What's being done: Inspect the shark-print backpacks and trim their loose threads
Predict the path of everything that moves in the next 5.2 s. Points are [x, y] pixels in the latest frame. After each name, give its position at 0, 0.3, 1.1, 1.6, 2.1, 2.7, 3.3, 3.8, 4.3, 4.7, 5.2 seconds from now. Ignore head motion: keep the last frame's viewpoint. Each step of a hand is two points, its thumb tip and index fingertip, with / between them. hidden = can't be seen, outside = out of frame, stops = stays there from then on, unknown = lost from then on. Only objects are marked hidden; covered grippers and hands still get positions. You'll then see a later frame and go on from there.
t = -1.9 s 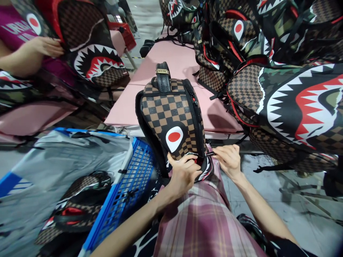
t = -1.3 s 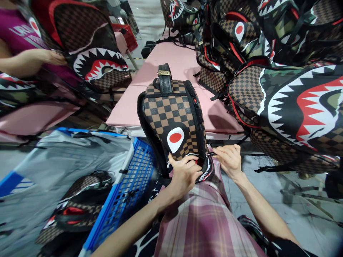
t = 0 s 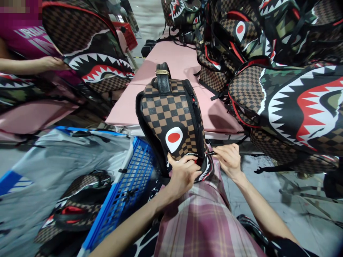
checkered and camo shark-print backpack: [172, 127] [172, 128] [152, 131] [155, 153] [188, 134] [184, 132] [186, 130] [199, 127] [203, 127] [212, 125] [207, 131]
small black thread snips: [211, 153] [210, 153] [225, 136] [218, 147] [208, 161] [206, 160] [203, 159] [197, 182] [202, 184] [205, 186] [199, 181]
left hand: [200, 170]/[201, 173] [200, 170]/[201, 173] [149, 161]/[147, 160] [115, 156]/[121, 153] [153, 117]/[152, 114] [187, 131]/[199, 111] [189, 125]/[204, 114] [188, 155]/[189, 169] [188, 171]/[184, 169] [191, 173]/[191, 167] [189, 163]/[185, 174]
right hand: [214, 155]/[212, 151] [213, 154]/[211, 152] [222, 137]/[224, 132] [185, 128]/[184, 130] [204, 159]/[203, 147] [189, 143]/[190, 142] [196, 156]/[189, 157] [194, 168]/[192, 170] [204, 171]/[201, 172] [207, 172]/[204, 176] [211, 170]/[195, 161]

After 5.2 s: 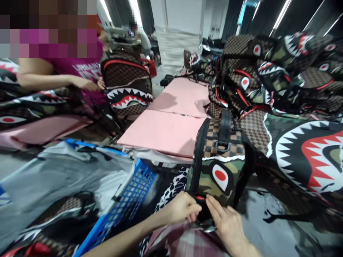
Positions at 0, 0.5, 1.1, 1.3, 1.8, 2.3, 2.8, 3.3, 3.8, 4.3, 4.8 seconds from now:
checkered and camo shark-print backpack: [220, 168] [218, 181] [254, 179] [217, 147] [210, 143] [205, 128] [211, 123] [218, 131] [204, 134] [193, 140] [188, 160]
small black thread snips: [211, 228] [267, 241] [240, 193] [233, 179] [228, 183] [267, 136] [249, 166] [255, 172] [259, 139] [169, 131] [214, 124]
left hand: [203, 205]/[197, 218] [229, 112]/[238, 116] unknown
right hand: [223, 215]/[207, 201] [242, 210]/[235, 198] [278, 196]/[258, 185] [237, 159]/[225, 150] [230, 161]/[218, 153] [251, 132]/[263, 113] [235, 152]/[252, 132] [241, 154]/[254, 139] [251, 135]/[253, 123] [176, 124]/[178, 114] [202, 134]/[185, 117]

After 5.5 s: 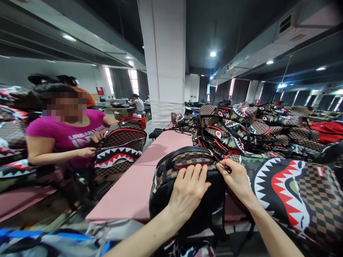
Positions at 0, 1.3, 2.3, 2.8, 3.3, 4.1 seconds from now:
checkered and camo shark-print backpack: [186, 191] [189, 194] [186, 192] [184, 198] [187, 190] [188, 189]
small black thread snips: [225, 168] hidden hidden [201, 154] [208, 164] [219, 182]
left hand: [208, 183]/[207, 169] [205, 200]/[201, 171] [178, 153]/[172, 163] [194, 205]/[200, 200] [204, 164]/[196, 177] [165, 190]/[158, 211]
right hand: [219, 166]/[218, 170] [184, 163]/[179, 164] [197, 154]/[206, 157] [192, 160]/[199, 163] [219, 190]/[220, 194] [207, 186]/[206, 186]

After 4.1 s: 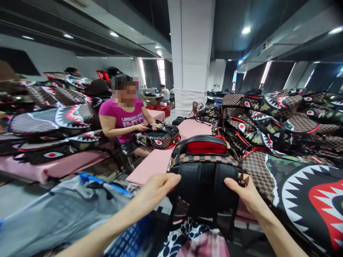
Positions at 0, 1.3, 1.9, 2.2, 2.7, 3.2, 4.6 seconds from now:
checkered and camo shark-print backpack: [205, 178] [203, 177] [195, 175] [195, 176] [192, 178] [193, 178] [200, 198]
small black thread snips: [241, 180] [224, 201] hidden hidden hidden hidden [223, 194]
left hand: [183, 174]/[175, 192] [199, 182]/[202, 183] [197, 179]/[196, 186] [197, 180]/[193, 188] [196, 180]/[193, 187] [195, 179]/[196, 181] [190, 183]/[196, 190]
right hand: [226, 180]/[224, 180] [224, 184]/[217, 181] [207, 165]/[198, 163] [204, 165]/[194, 164] [189, 163]/[192, 166] [191, 160]/[194, 163] [216, 191]/[217, 194]

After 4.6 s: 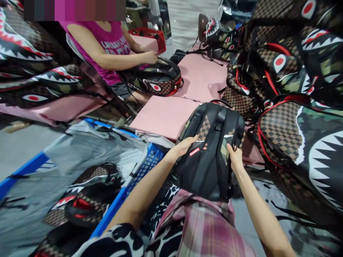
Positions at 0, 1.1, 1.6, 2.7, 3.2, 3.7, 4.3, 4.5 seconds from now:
checkered and camo shark-print backpack: [209, 150] [210, 152] [210, 152] [212, 156] [213, 145] [215, 136] [204, 149] [204, 149]
small black thread snips: [234, 148] [234, 159] [237, 160] [244, 177] hidden hidden [255, 162] [255, 160]
left hand: [198, 136]/[205, 143] [197, 139]/[205, 146] [191, 146]/[200, 154] [191, 161]/[193, 169] [205, 120]/[201, 115] [245, 103]/[246, 107] [232, 111]/[223, 108] [231, 111]/[222, 109]
right hand: [227, 145]/[227, 147] [233, 148]/[232, 151] [232, 157]/[233, 162] [235, 174]/[234, 176] unknown

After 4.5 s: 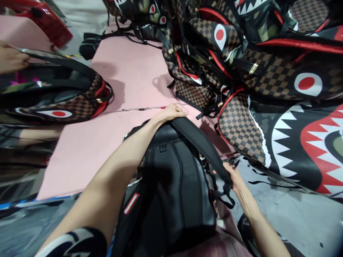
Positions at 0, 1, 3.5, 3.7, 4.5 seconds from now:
checkered and camo shark-print backpack: [170, 187] [170, 194] hidden [177, 182] [163, 193]
small black thread snips: [233, 166] [235, 172] hidden [234, 171] [157, 154]

